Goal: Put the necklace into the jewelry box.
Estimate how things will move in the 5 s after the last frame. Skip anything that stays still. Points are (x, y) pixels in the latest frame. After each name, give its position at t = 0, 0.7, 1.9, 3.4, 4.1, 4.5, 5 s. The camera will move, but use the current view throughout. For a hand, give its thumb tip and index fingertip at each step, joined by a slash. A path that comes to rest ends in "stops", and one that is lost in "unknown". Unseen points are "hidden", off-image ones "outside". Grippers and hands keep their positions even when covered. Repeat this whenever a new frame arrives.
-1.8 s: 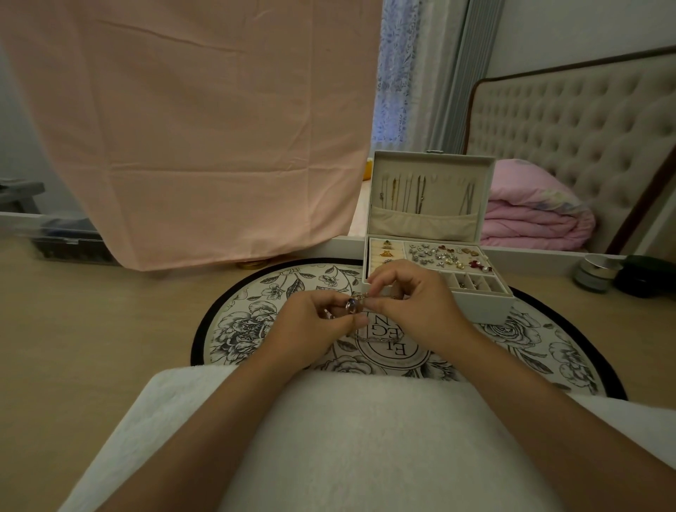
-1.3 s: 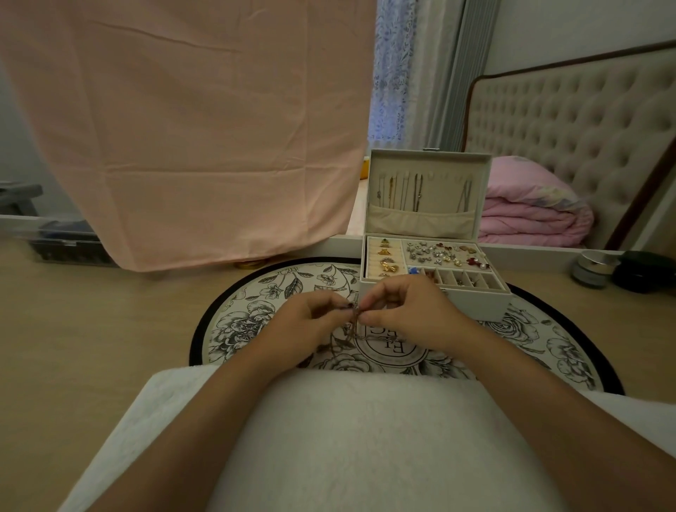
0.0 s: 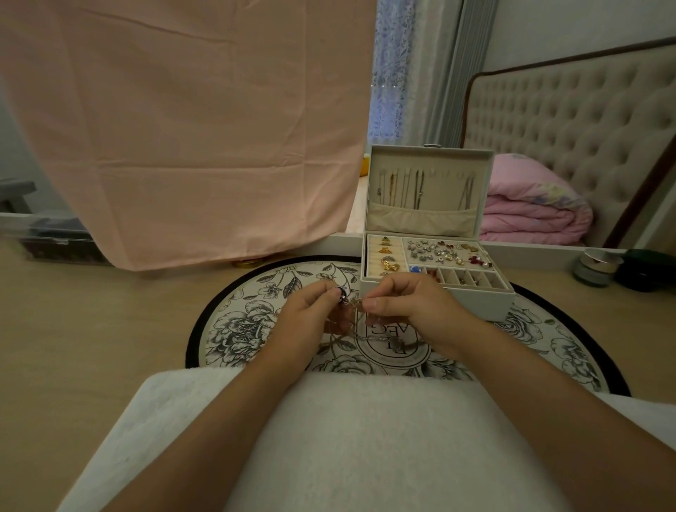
tangled necklace chains with pendants: (352, 307) (350, 307) (357, 300) (345, 313) (333, 306) (326, 313) (341, 324)
left hand: (337, 292)/(349, 309) (337, 285)/(344, 308) (361, 301)/(360, 295) (314, 270)/(322, 283) (280, 277)/(282, 288) (275, 294)/(265, 281) (330, 349)/(332, 353)
right hand: (362, 310)/(365, 305) (366, 309)/(374, 320) (362, 292)/(354, 308) (367, 298)/(370, 295) (333, 265)/(323, 278) (359, 306)/(341, 296) (370, 315)/(363, 321)

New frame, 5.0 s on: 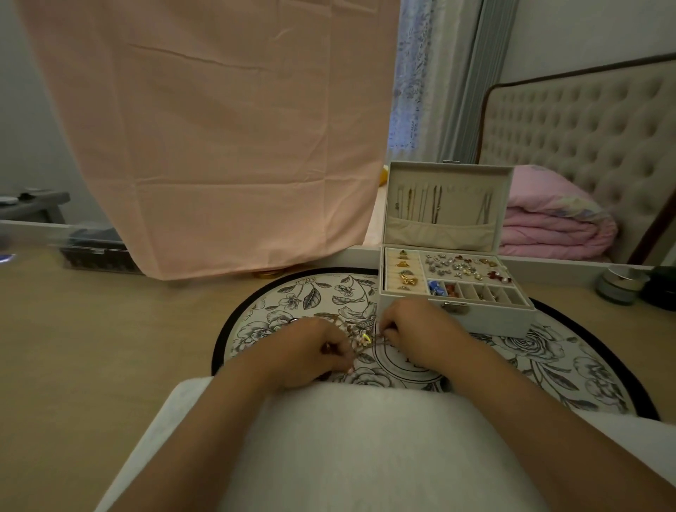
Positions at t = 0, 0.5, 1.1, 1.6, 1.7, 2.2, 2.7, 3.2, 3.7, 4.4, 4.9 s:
tangled necklace chains with pendants: (360, 337) (355, 345) (354, 337) (360, 337) (360, 338) (363, 322) (361, 323) (359, 321) (357, 324) (358, 329) (359, 331)
left hand: (349, 362)/(352, 366) (349, 364)/(340, 359) (318, 366)/(330, 372) (355, 329)/(364, 317) (356, 333)/(363, 326) (357, 321)/(366, 327) (354, 310)/(356, 323) (350, 312)/(357, 318) (354, 321)/(355, 317) stops
right hand: (388, 329)/(381, 334) (370, 336)/(361, 330) (392, 325)/(396, 329) (369, 335)/(368, 336) (368, 328)/(365, 330) (367, 306)/(365, 318) (369, 311)/(362, 316) (365, 307)/(366, 324) (369, 321)/(358, 317) (361, 312)/(357, 314) (364, 314)/(360, 317)

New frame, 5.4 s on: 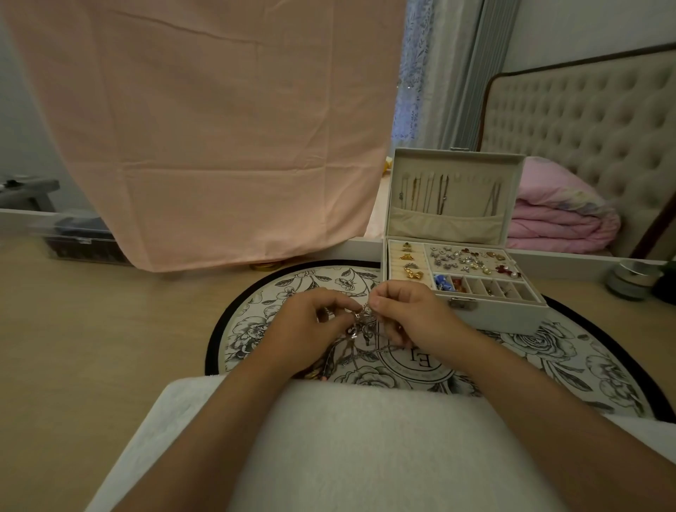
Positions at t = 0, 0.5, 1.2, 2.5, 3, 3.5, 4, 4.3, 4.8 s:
tangled necklace chains with pendants: (359, 325) (362, 328) (362, 324) (349, 315) (343, 315) (356, 312) stops
left hand: (354, 317)/(363, 308) (358, 306)/(361, 315) (351, 288)/(355, 310) (348, 286)/(355, 298) (348, 285)/(352, 296) (352, 295)/(357, 294) (360, 306)/(365, 296) (359, 307)/(359, 303) (349, 300)/(357, 302)
right hand: (370, 299)/(371, 312) (367, 301)/(375, 327) (375, 286)/(366, 299) (356, 310)/(351, 300) (359, 306)/(354, 283) (367, 301)/(359, 306) (365, 292)/(365, 320) (364, 292)/(366, 325) (363, 294)/(359, 315)

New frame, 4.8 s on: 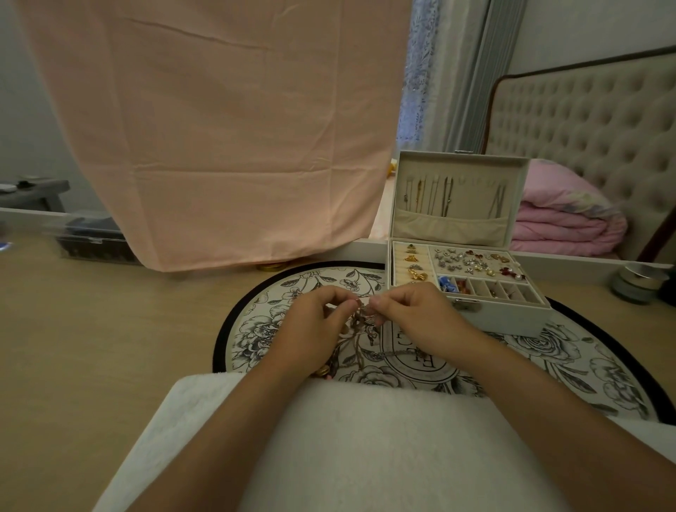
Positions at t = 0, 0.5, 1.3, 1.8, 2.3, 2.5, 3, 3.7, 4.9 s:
tangled necklace chains with pendants: (362, 315) (360, 322) (364, 319) (394, 309) (438, 313) (447, 314) (433, 319) (428, 323) (425, 324)
left hand: (354, 300)/(362, 302) (357, 298)/(367, 307) (346, 284)/(349, 309) (379, 277)/(380, 294) (414, 289)/(421, 291) (420, 310)/(448, 306) (430, 312)/(441, 313) (399, 293)/(410, 307) (372, 279)/(388, 291)
right hand: (368, 295)/(364, 315) (359, 315)/(357, 311) (377, 301)/(387, 326) (396, 295)/(399, 319) (450, 319)/(444, 302) (453, 325)/(454, 302) (438, 320)/(443, 300) (449, 324)/(457, 351) (441, 300)/(446, 307)

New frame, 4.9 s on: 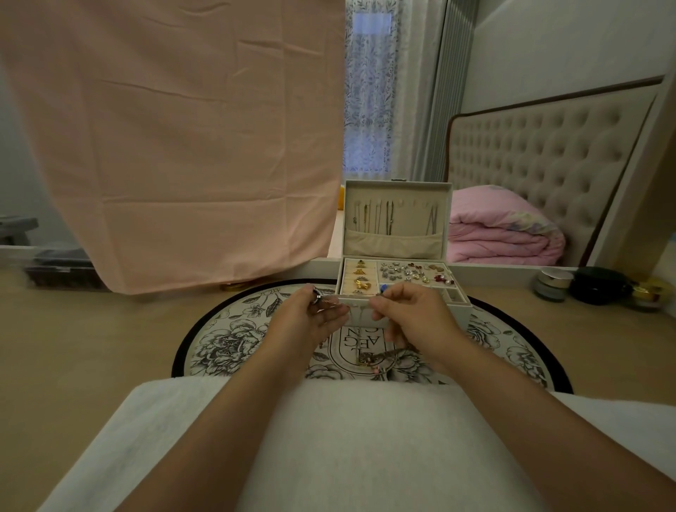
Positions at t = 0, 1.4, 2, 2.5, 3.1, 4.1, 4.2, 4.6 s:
tangled necklace chains with pendants: (359, 322) (366, 344) (375, 349) (365, 335) (364, 319) (353, 334) (352, 334) (363, 340)
left hand: (314, 286)/(327, 296) (273, 321)/(265, 317) (354, 320)/(363, 330) (359, 320)/(368, 308) (359, 318)/(360, 308) (335, 303)/(340, 299) (331, 305)/(336, 302) (350, 311)/(352, 309)
right hand: (371, 300)/(376, 306) (382, 320)/(380, 322) (397, 319)/(397, 337) (363, 328)/(357, 308) (366, 308)/(362, 314) (369, 334)/(366, 346) (367, 329)/(367, 340) (389, 316)/(373, 320)

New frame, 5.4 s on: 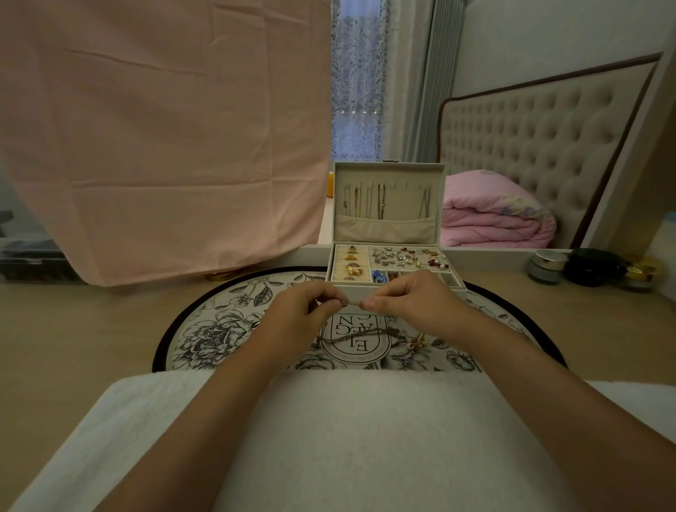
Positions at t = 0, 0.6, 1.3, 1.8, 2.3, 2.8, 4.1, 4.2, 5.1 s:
tangled necklace chains with pendants: (356, 327) (356, 327) (354, 324) (354, 325) (353, 326) (352, 328) (355, 330) (355, 330) (332, 318)
left hand: (339, 302)/(348, 304) (346, 300)/(354, 302) (347, 300)/(351, 307) (347, 305)/(352, 307) (348, 301)/(355, 292) (338, 294)/(342, 301) (340, 288)/(336, 307) (341, 287)/(334, 310) (309, 252)/(301, 269)
right hand: (363, 300)/(359, 301) (356, 297)/(358, 294) (355, 294)/(355, 294) (356, 296)/(351, 304) (353, 291)/(346, 308) (353, 289)/(347, 294) (373, 280)/(391, 299) (371, 281)/(378, 300) (362, 245)/(380, 254)

